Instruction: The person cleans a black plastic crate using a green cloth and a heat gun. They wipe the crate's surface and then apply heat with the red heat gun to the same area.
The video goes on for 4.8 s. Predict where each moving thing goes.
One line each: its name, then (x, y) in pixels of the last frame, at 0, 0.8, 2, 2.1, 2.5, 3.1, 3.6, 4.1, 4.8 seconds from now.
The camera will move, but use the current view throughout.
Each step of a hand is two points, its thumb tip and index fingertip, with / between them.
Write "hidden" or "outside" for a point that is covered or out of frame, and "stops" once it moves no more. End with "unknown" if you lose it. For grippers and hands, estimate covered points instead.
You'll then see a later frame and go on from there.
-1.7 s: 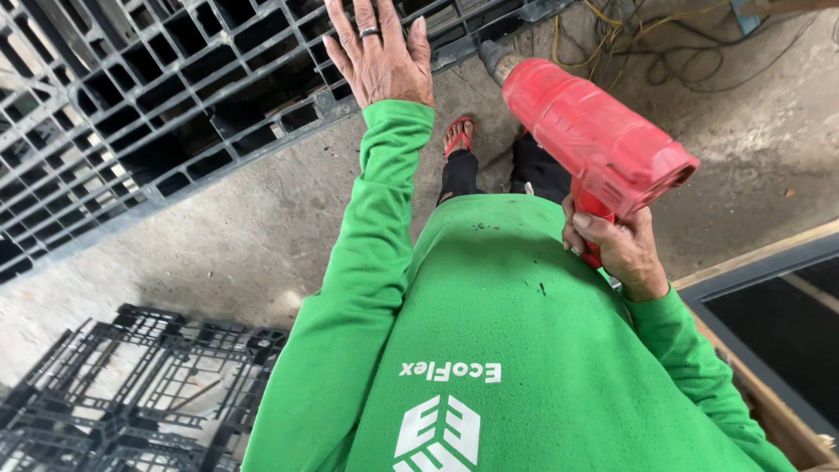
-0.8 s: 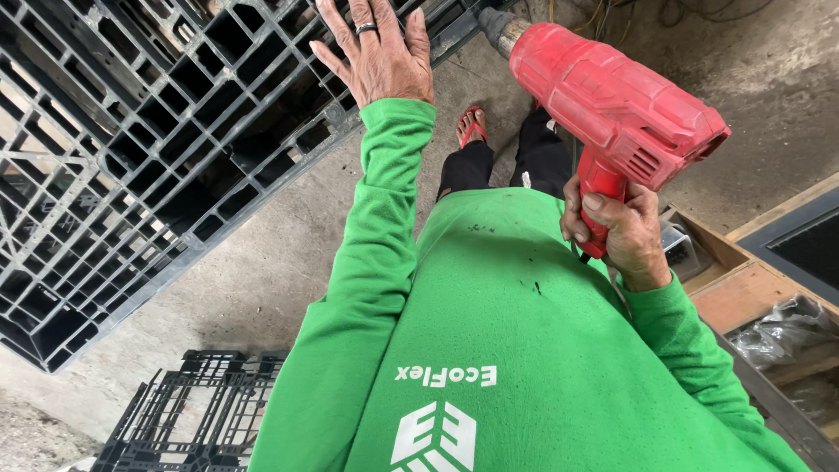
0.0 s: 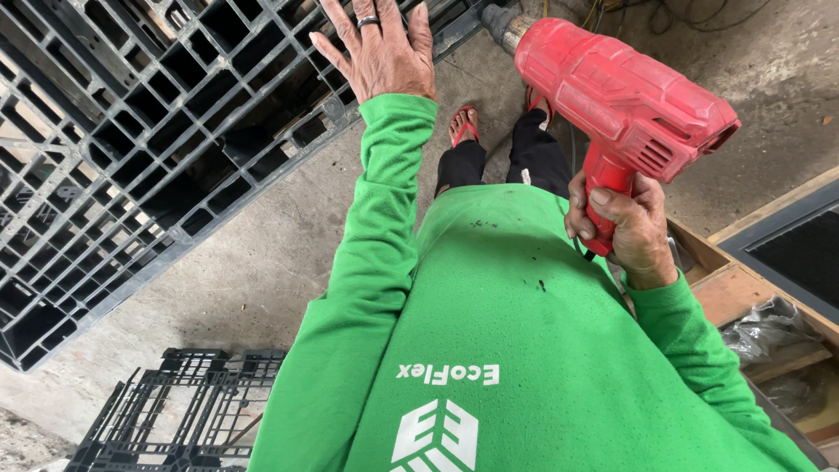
red heat gun: (616, 101) (620, 101) (639, 92) (640, 95) (635, 95) (633, 95) (622, 104) (630, 104) (603, 112)
right hand: (599, 194)/(586, 183) (601, 193)/(589, 180) (616, 189)/(606, 139) (616, 188)/(607, 136) (612, 189)/(603, 137) (611, 190)/(600, 162) (594, 196)/(586, 184) (595, 197)/(591, 180) (587, 209)/(589, 193)

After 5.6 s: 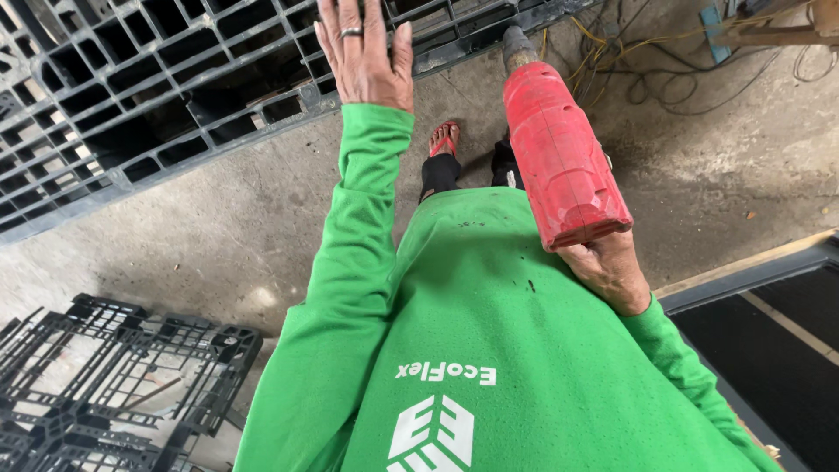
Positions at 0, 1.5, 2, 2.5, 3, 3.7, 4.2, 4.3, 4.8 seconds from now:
red heat gun: (561, 151) (538, 164) (519, 175) (514, 173) (528, 164) (531, 161) (525, 166) stops
left hand: (407, 27)/outside (493, 133)/(531, 146) (470, 146)/(509, 149) (467, 146)/(506, 156) (478, 132)/(520, 137) (487, 127)/(524, 133) (477, 135)/(514, 145) (479, 133)/(513, 147) (478, 135)/(513, 152)
right hand: (555, 237)/(563, 213) (543, 244)/(561, 182) (534, 257)/(545, 188) (530, 253)/(541, 187) (536, 242)/(548, 189) (537, 243)/(549, 193) stops

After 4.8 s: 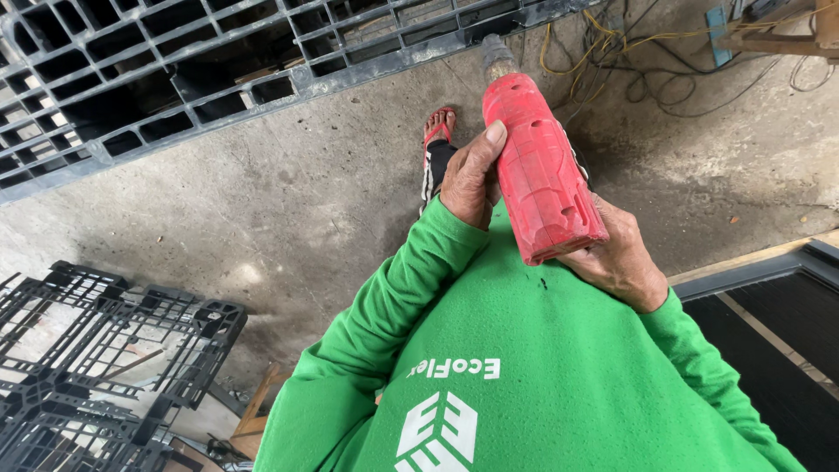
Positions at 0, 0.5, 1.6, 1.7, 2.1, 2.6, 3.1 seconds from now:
left hand: (492, 130)/(525, 148) (498, 124)/(538, 126) (495, 130)/(528, 138) (496, 129)/(529, 136) (502, 126)/(539, 137) (512, 123)/(548, 130) (515, 123)/(549, 132)

